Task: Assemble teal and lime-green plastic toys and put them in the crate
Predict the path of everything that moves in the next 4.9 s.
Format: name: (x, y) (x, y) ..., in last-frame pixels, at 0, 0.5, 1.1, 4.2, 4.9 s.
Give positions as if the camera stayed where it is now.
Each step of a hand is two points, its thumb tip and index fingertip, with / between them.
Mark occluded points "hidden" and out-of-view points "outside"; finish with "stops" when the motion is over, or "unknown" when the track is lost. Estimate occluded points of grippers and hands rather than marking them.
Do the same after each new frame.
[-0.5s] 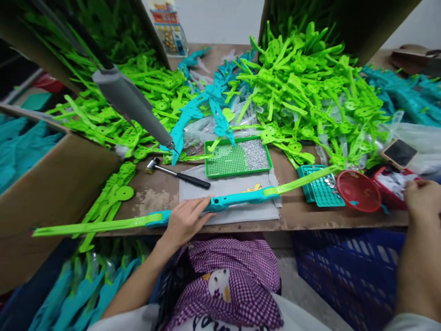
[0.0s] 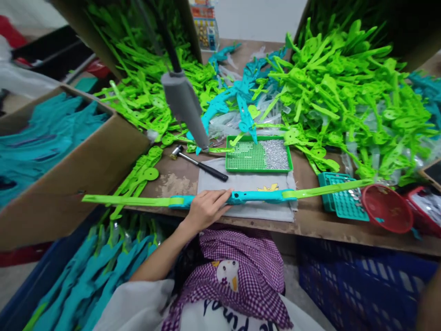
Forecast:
teal and lime-green toy bow: (233, 197) (230, 192) (231, 188) hidden (232, 187)
smartphone: (433, 172) (433, 172) (433, 172) outside outside
left hand: (228, 205)/(233, 191) (229, 201)/(230, 184) (229, 197)/(230, 178) unknown

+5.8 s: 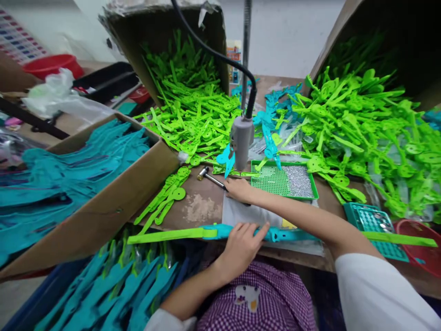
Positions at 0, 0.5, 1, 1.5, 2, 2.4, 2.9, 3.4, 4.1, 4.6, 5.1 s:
teal and lime-green toy bow: (263, 234) (243, 232) (247, 228) (248, 226) (247, 228) (247, 224) (253, 221) (263, 223) (260, 228) (260, 226) (250, 233)
small black-handled hammer: (222, 185) (235, 213) (331, 246) (335, 251) (327, 245) (346, 253) (345, 211) (238, 239) (222, 231) (215, 219) (226, 198)
left hand: (262, 240)/(268, 225) (241, 235)/(254, 225) (240, 243)/(254, 229) (240, 240)/(256, 229) (242, 240)/(255, 229) (243, 237)/(254, 225) (249, 234)/(257, 220) (170, 244)/(155, 242) (176, 242)/(177, 244) (178, 243)/(176, 242) (159, 243)/(149, 243)
right hand: (225, 194)/(224, 185) (247, 227)/(238, 215) (334, 261)/(329, 237) (329, 268)/(329, 246) (332, 259)/(329, 240) (350, 270)/(347, 252) (341, 226)/(354, 194) (245, 252)/(233, 235) (227, 240)/(213, 229) (215, 229)/(201, 217) (237, 214)/(232, 199)

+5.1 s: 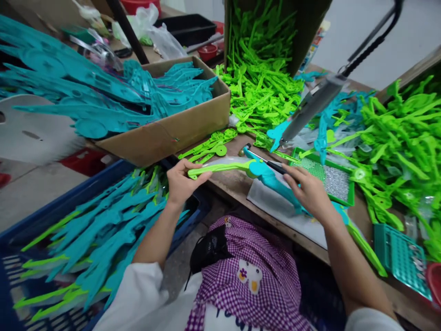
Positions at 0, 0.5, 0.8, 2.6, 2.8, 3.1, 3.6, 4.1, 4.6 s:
teal and lime-green toy bow: (293, 196) (286, 194) (288, 189) (299, 179) (306, 179) (300, 175) (318, 173) (312, 172) (316, 169)
right hand: (284, 177)/(279, 165) (279, 200)/(273, 186) (278, 194)/(271, 186) (326, 196)/(321, 187) (349, 203)/(352, 191) (356, 211)/(348, 200) (369, 198)/(369, 189) (368, 197)/(366, 188) (313, 173)/(307, 167)

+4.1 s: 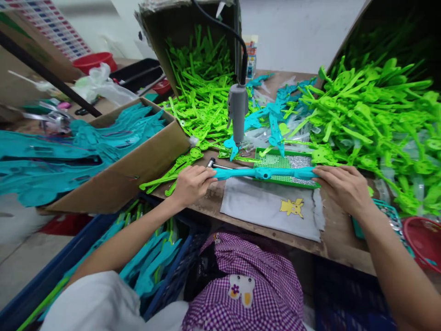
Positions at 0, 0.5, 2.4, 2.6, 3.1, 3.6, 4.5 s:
teal and lime-green toy bow: (262, 173) (264, 169) (163, 265) (120, 315) (139, 291) (143, 295) (142, 296)
left hand: (216, 178)/(216, 174) (209, 177)/(210, 167) (130, 297)/(132, 275) outside (143, 304)/(128, 296) (141, 309)/(125, 304) (141, 307)/(125, 306)
right hand: (317, 181)/(313, 173) (263, 173)/(259, 169) unknown

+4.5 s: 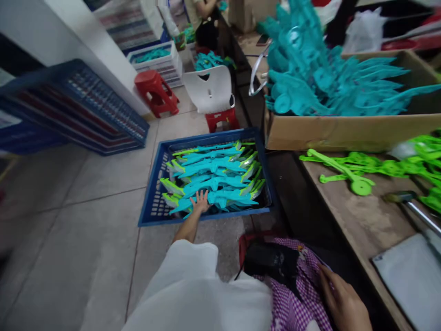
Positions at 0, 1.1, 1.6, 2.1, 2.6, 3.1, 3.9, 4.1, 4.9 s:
teal bow body shell with wired lights: hidden (313, 84) outside hidden outside outside outside outside outside
left hand: (211, 203)/(206, 192) (333, 99)/(321, 102) outside outside outside outside outside outside outside
right hand: (320, 281)/(314, 267) outside/(398, 324) outside unknown

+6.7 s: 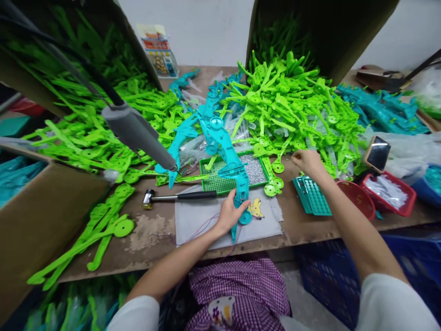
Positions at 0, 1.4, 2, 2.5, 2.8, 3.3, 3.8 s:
teal bow body shell with wired lights: (234, 168) (231, 167) (231, 166) (228, 166) (231, 161) (224, 166) (226, 173)
left hand: (248, 200)/(243, 192) (246, 198)/(240, 189) (245, 197)/(241, 187) (245, 196)/(242, 188) (249, 200)/(243, 189) (242, 196)/(233, 181) (240, 197)/(239, 186)
right hand: (286, 157)/(287, 162) (287, 157)/(287, 157) (241, 195)/(236, 193) (248, 204)/(239, 189) (254, 217)/(251, 203) (256, 203)/(255, 208) (245, 202)/(248, 212)

